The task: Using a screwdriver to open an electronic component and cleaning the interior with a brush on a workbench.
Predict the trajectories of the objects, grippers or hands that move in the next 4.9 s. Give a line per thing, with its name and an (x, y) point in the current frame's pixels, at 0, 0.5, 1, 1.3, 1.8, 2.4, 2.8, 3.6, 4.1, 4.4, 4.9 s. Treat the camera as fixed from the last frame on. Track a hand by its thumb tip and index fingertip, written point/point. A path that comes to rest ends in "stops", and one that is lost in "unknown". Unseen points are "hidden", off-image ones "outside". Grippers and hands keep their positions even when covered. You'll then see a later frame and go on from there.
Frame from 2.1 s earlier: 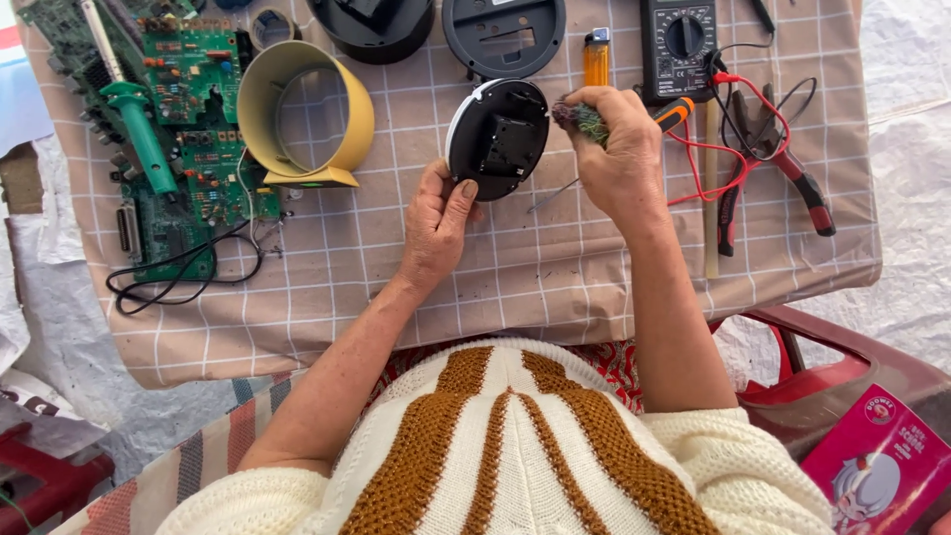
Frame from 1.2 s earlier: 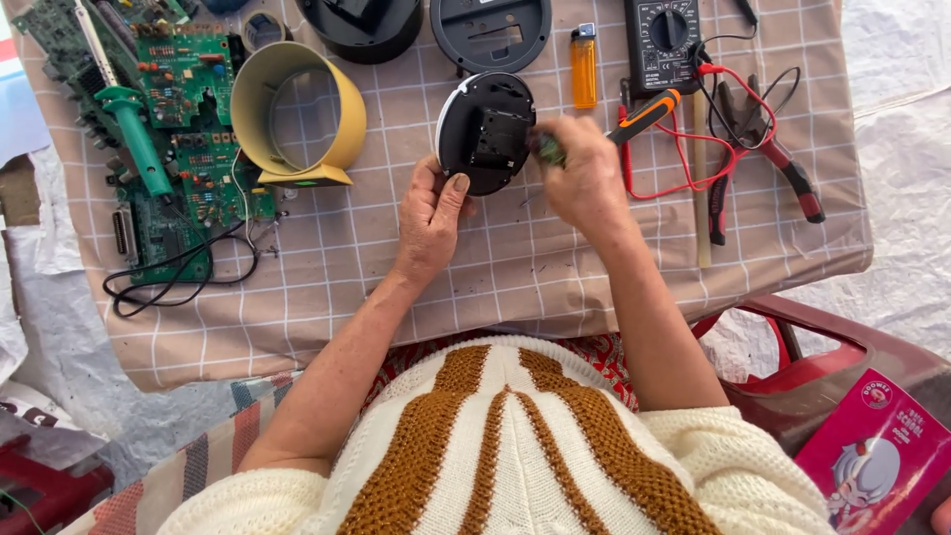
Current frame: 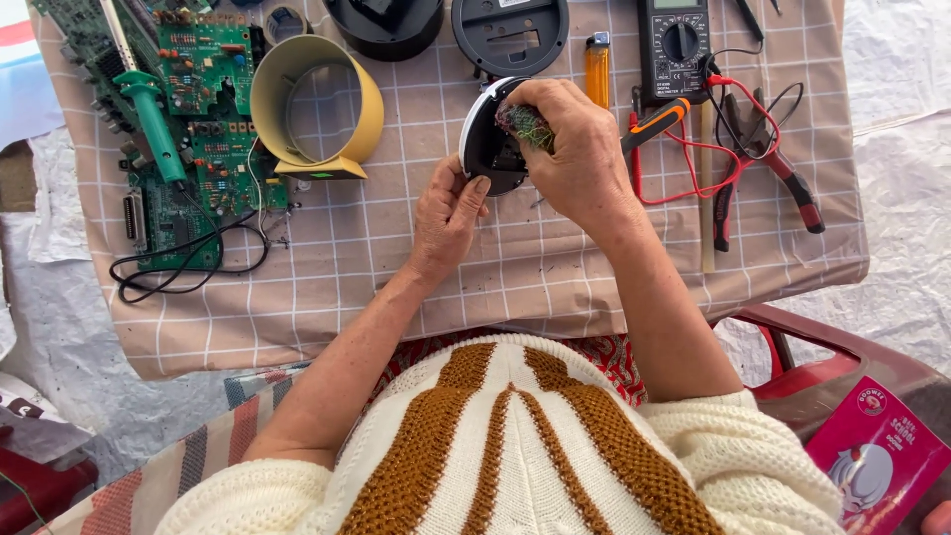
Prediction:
yarn-wrapped brush: (526, 125) (493, 155) (484, 169) (544, 170) (507, 208) (564, 179) (550, 176) (560, 163) (572, 138) (587, 114) (564, 139)
left hand: (483, 181)/(481, 163) (480, 180)/(478, 159) (476, 176)/(477, 163) (467, 169)/(476, 164) (462, 166)/(475, 167) (462, 164)/(475, 165) (459, 163)/(474, 166) (463, 163)/(474, 164) (471, 170)/(477, 161) stops
right hand: (529, 138)/(511, 101) (499, 156)/(480, 130) (484, 170)/(460, 142) (534, 174)/(524, 144) (509, 206)/(498, 183) (552, 182)/(554, 155) (533, 176)/(540, 155) (541, 170)/(548, 146) (548, 146)/(556, 135) (561, 120)/(572, 110) (551, 152)/(557, 144)

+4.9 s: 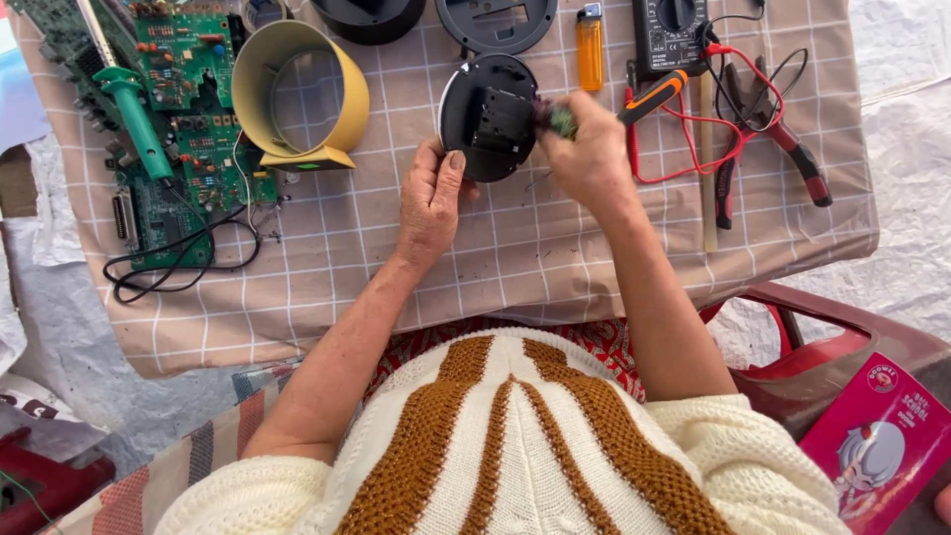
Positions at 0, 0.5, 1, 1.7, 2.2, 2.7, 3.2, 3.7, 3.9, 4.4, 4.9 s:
yarn-wrapped brush: (556, 119) (543, 150) (539, 172) (508, 187) (471, 142) (519, 64) (536, 75) (682, 93) (708, 122) (725, 131) (696, 143)
left hand: (458, 156)/(465, 147) (453, 150)/(467, 147) (453, 149)/(465, 148) (455, 149)/(468, 156) (462, 164)/(466, 141) (461, 161)/(467, 145) (460, 160)/(468, 145) (457, 155)/(462, 143) (455, 149)/(458, 128) (448, 173)/(424, 138) (419, 124)/(401, 96)
right hand: (543, 133)/(549, 124) (537, 161)/(533, 136) (535, 178)/(531, 153) (505, 192)/(501, 164) (479, 158)/(474, 118) (510, 73)/(522, 48) (529, 86)/(522, 48) (659, 106)/(693, 83) (699, 128)/(740, 113) (724, 133)/(766, 115) (710, 147)/(724, 134)

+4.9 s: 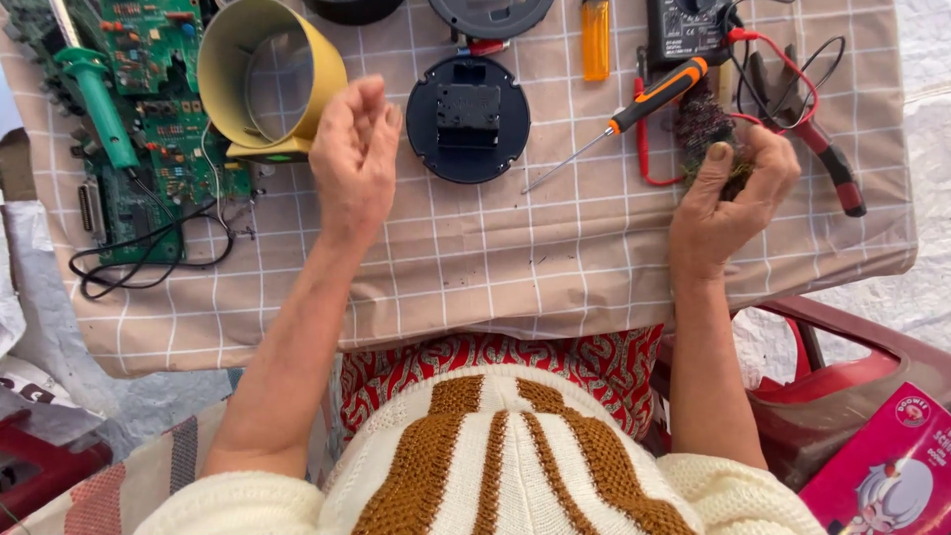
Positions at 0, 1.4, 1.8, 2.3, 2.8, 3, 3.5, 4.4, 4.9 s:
black round clock mechanism plate: (468, 119) (458, 126) (453, 118) (426, 131) (408, 120) (414, 126) (421, 132) (371, 117) (395, 116)
yarn-wrapped brush: (710, 141) (677, 140) stops
orange and black screwdriver: (623, 120) (623, 120) (623, 120) (623, 120) (602, 128) (609, 124) (675, 115) (581, 130) (578, 130)
left hand: (395, 113)/(377, 81) (395, 87)/(377, 125) (392, 86)/(373, 118) (368, 88)/(368, 88) (342, 78)/(355, 60) (354, 83)/(366, 67) (363, 91)/(373, 75) (314, 79)/(328, 58) (329, 82)/(342, 56)
right hand: (728, 146)/(745, 131) (513, 139)/(524, 115) (517, 124)/(524, 95) (596, 82)/(597, 116) (590, 103)/(601, 115) (600, 97)/(606, 112) (701, 97)/(709, 90) (590, 121)/(615, 74) (587, 118)/(602, 90)

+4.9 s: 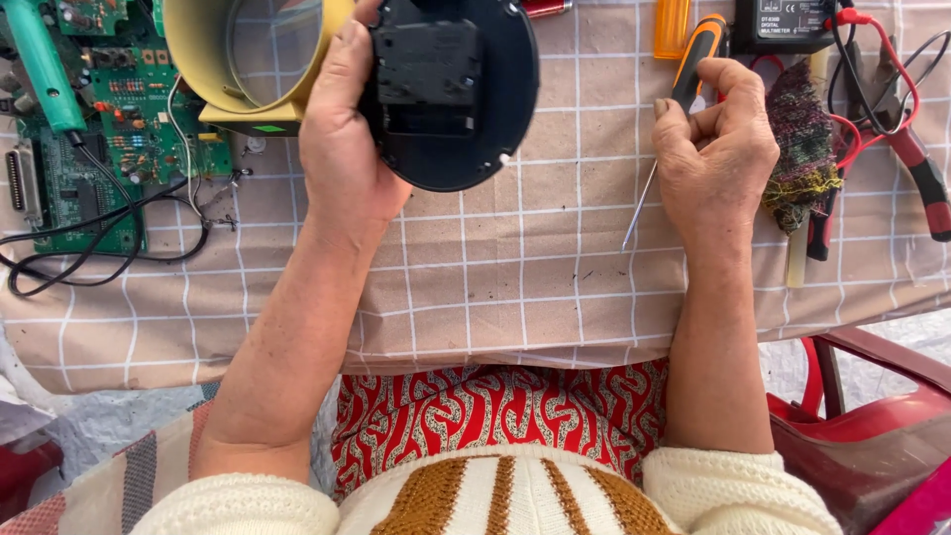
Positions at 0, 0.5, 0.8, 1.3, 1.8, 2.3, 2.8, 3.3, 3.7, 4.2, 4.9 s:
black round clock mechanism plate: (443, 83) (509, 123) (502, 120) (492, 105) (495, 99) (497, 91) (549, 48) (592, 7) outside outside (545, 43)
orange and black screwdriver: (672, 119) (654, 122) (654, 119) (652, 134) stops
yellow cylindrical clock housing: (256, 45) (256, 45) (256, 45) (256, 45) (256, 45) (256, 45) (256, 45) (273, 23) (369, 49) (517, 117) (503, 145)
left hand: (355, 32)/outside (464, 82)/(468, 31) (454, 78)/(463, 35) (435, 55)/(445, 22) (434, 54)/(443, 18) (428, 53)/(434, 15) outside (203, 6)/outside (268, 22)/(264, 7) (452, 47)/(436, 57) (418, 26)/outside
right hand: (670, 106)/(696, 72) (663, 114)/(688, 75) (649, 113)/(702, 57) outside outside (570, 28)/(565, 22) (622, 0)/outside outside outside outside outside

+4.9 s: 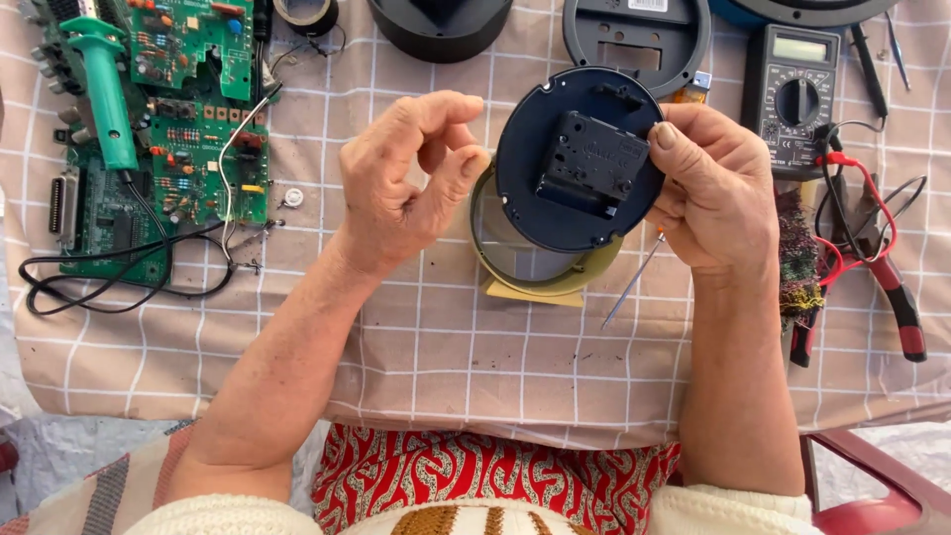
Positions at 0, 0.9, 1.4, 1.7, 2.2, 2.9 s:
black round clock mechanism plate: (580, 159) (565, 165) (552, 146) (546, 152) (555, 185) (545, 209)
left hand: (479, 148)/(475, 115) (499, 152)/(496, 110) (488, 135)/(484, 99) (489, 140)/(486, 103) (450, 106)/(467, 100) (468, 113)/(481, 109)
right hand: (659, 131)/(637, 123) (644, 143)/(625, 121) (544, 213)/(607, 123) (541, 203)/(581, 136) (572, 223)/(612, 136) (555, 241)/(574, 170)

